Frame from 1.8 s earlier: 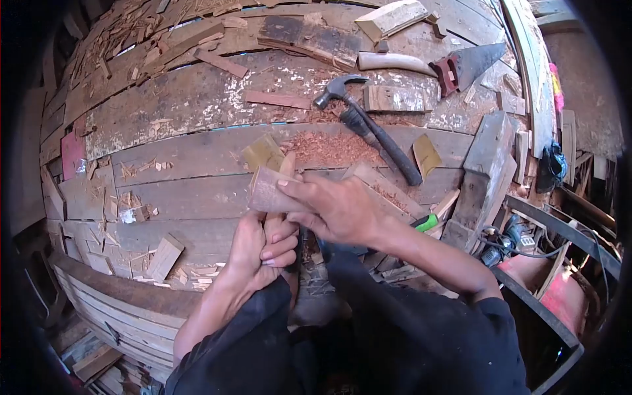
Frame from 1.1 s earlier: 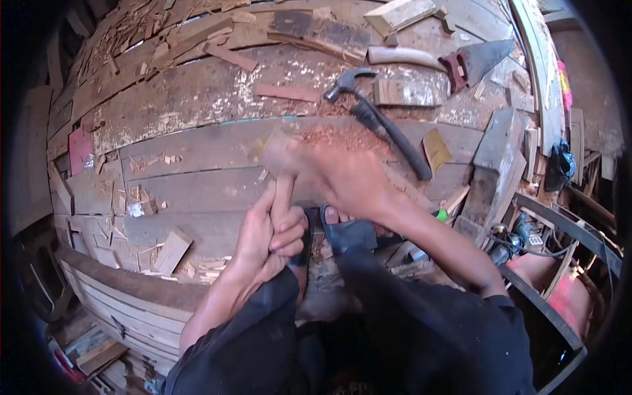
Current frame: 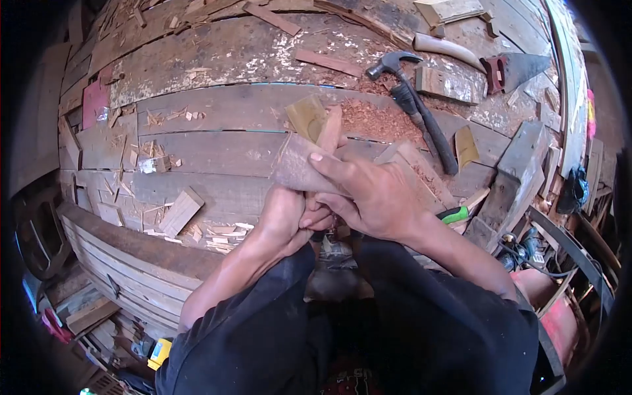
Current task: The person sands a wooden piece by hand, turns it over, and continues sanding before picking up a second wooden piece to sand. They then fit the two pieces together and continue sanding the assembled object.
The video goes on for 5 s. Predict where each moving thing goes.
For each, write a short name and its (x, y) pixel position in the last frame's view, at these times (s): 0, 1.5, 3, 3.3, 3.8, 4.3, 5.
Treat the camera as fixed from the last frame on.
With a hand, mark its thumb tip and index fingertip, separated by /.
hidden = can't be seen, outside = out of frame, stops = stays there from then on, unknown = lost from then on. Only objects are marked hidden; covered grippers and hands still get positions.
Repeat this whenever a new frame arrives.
tapered wooden handle piece: (321, 153) (315, 163) (331, 154) (319, 169) (320, 162) (324, 162) (317, 160)
sandpaper-wrapped wooden block: (304, 166) (327, 111) (313, 147) (326, 124) (339, 109) (333, 100) (331, 107)
left hand: (310, 153)/(338, 166) (305, 151)/(339, 152) (308, 157)/(334, 179) (306, 148)/(330, 179) (302, 148)/(329, 166) (309, 151)/(336, 173) (308, 151)/(341, 139)
right hand: (334, 181)/(324, 144) (328, 149)/(329, 105) (336, 178)/(335, 134) (343, 149)/(346, 108) (335, 152)/(336, 107) (336, 131)/(340, 84) (339, 148)/(336, 110)

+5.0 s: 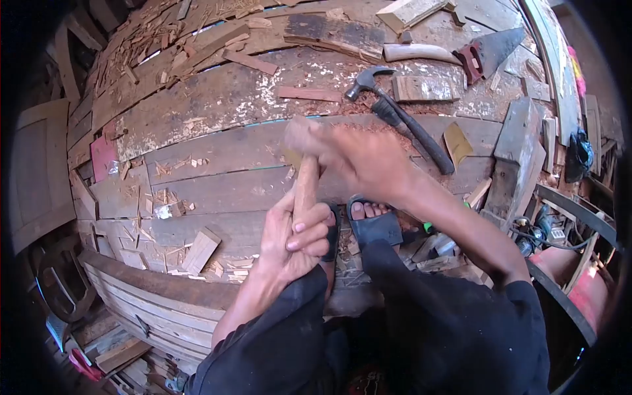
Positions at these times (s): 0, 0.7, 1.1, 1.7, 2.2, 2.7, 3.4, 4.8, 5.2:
tapered wooden handle piece: (306, 190) (309, 201) (303, 197) (307, 175) (305, 200) (321, 192) (299, 176) (239, 210) (239, 203)
sandpaper-wrapped wooden block: (310, 140) (300, 161) (298, 143) (285, 200) (304, 159) (335, 129) (381, 110) (391, 105) (390, 105)
left hand: (296, 183)/(325, 167) (298, 193)/(323, 196) (293, 185)/(323, 175) (292, 186)/(319, 171) (296, 194)/(329, 185) (306, 188)/(343, 183) (278, 173)/(322, 178) (196, 160)/(210, 168) (223, 161)/(229, 164)
right hand: (324, 175)/(314, 142) (321, 194)/(308, 162) (317, 179)/(306, 141) (321, 217)/(307, 187) (322, 187)/(313, 154) (351, 143)/(346, 119) (381, 122)/(387, 106) (392, 113)/(391, 109) (393, 112)/(391, 109)

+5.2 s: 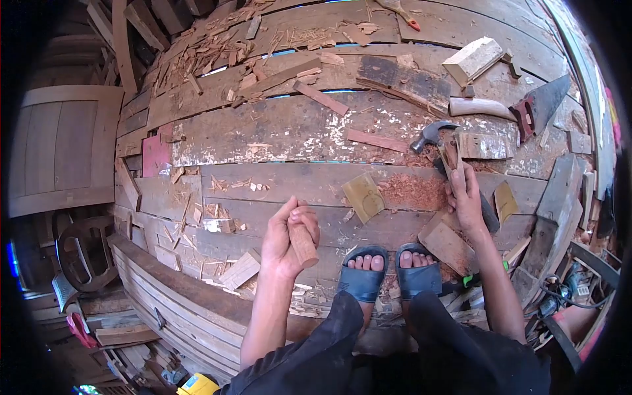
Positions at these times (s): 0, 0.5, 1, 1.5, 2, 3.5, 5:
tapered wooden handle piece: (301, 240) (316, 229) (308, 242) (315, 240) (319, 244) (381, 240) (380, 248)
sandpaper-wrapped wooden block: (451, 163) (454, 162) (454, 160) (454, 161) (454, 160) (394, 199) (401, 215)
left hand: (291, 197)/(298, 202) (287, 200)/(305, 202) (291, 202)/(308, 211) (313, 204)/(325, 207) (306, 204)/(320, 209) (382, 228)/(388, 230) (390, 267)/(393, 247)
right hand: (454, 171)/(451, 166) (455, 171)/(452, 168) (457, 171)/(452, 167) (457, 170)/(452, 169) (458, 170)/(452, 168) (398, 223)/(399, 184) (399, 235)/(405, 201)

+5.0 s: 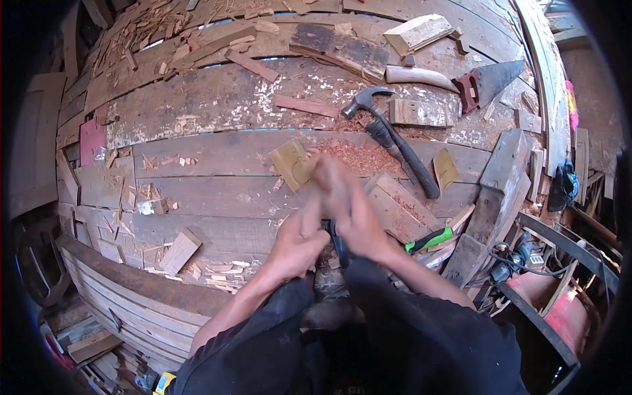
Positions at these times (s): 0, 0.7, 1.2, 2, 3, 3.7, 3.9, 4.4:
tapered wooden handle piece: (311, 214) (304, 199) (308, 201) (314, 198) (321, 198) (320, 192) (322, 202) (324, 199)
sandpaper-wrapped wooden block: (330, 178) (323, 169) (316, 171) (324, 169) (327, 168) (325, 170) (326, 170) (327, 164)
left hand: (323, 233)/(325, 213) (295, 188)/(311, 180) (298, 190)/(321, 198) (307, 190)/(316, 174) (315, 191)/(321, 176) (312, 191)/(325, 194) (313, 193)/(327, 194) (316, 190)/(326, 187)
right hand: (329, 199)/(334, 164) (331, 190)/(332, 158) (324, 190)/(332, 155) (332, 178)/(330, 154) (335, 184)/(334, 164) (335, 183)/(331, 168) (334, 180)/(332, 164) (335, 177)/(335, 164)

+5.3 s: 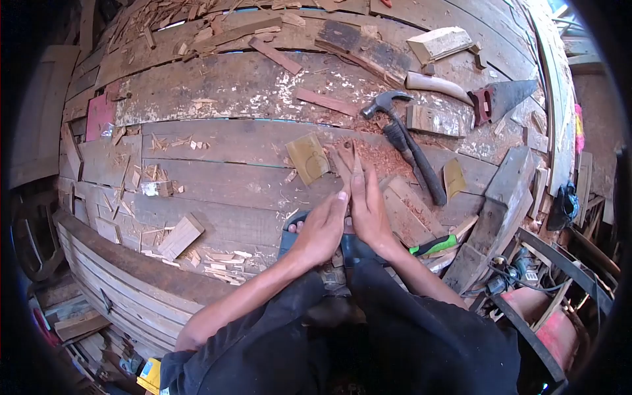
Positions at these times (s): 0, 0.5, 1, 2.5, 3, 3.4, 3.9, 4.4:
tapered wooden handle piece: (345, 200) (335, 196) (333, 192) (257, 172) (288, 199) (320, 198) (335, 198) (343, 197)
sandpaper-wrapped wooden block: (350, 166) (341, 172) (340, 168) (338, 184) (327, 186) (344, 188) (329, 188) (334, 186)
left hand: (336, 187)/(342, 205) (330, 189)/(339, 190) (329, 181)/(337, 203) (243, 155)/(253, 134) (274, 177)/(272, 161) (286, 169)/(303, 171) (307, 191)/(310, 186) (330, 206)/(331, 189)
right hand: (358, 179)/(357, 162) (350, 184)/(348, 165) (348, 182)/(351, 162) (339, 197)/(348, 175) (332, 208)/(341, 178) (337, 204)/(336, 172) (349, 200)/(355, 185) (347, 212)/(355, 209)

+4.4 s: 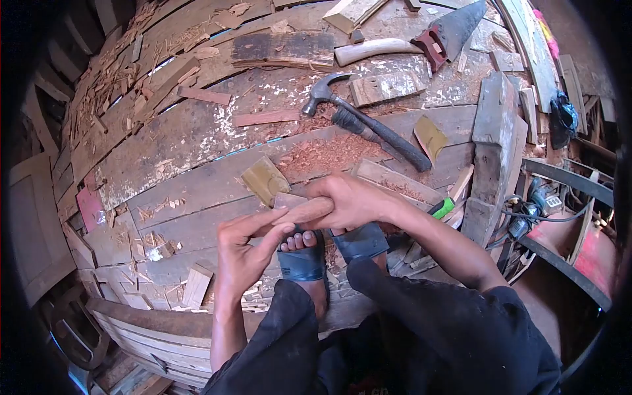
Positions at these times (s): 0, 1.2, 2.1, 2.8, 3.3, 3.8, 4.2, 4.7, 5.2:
tapered wooden handle piece: (301, 212) (325, 172) hidden hidden (262, 291) (244, 282) (242, 301) (244, 302) (258, 265)
sandpaper-wrapped wooden block: (290, 203) (305, 217) hidden outside (247, 261) (237, 245) (234, 236) (234, 240) (243, 258)
left hand: (287, 228)/(283, 210) (299, 232)/(305, 202) unknown
right hand: (312, 224)/(321, 217) (324, 199)/(334, 194) unknown

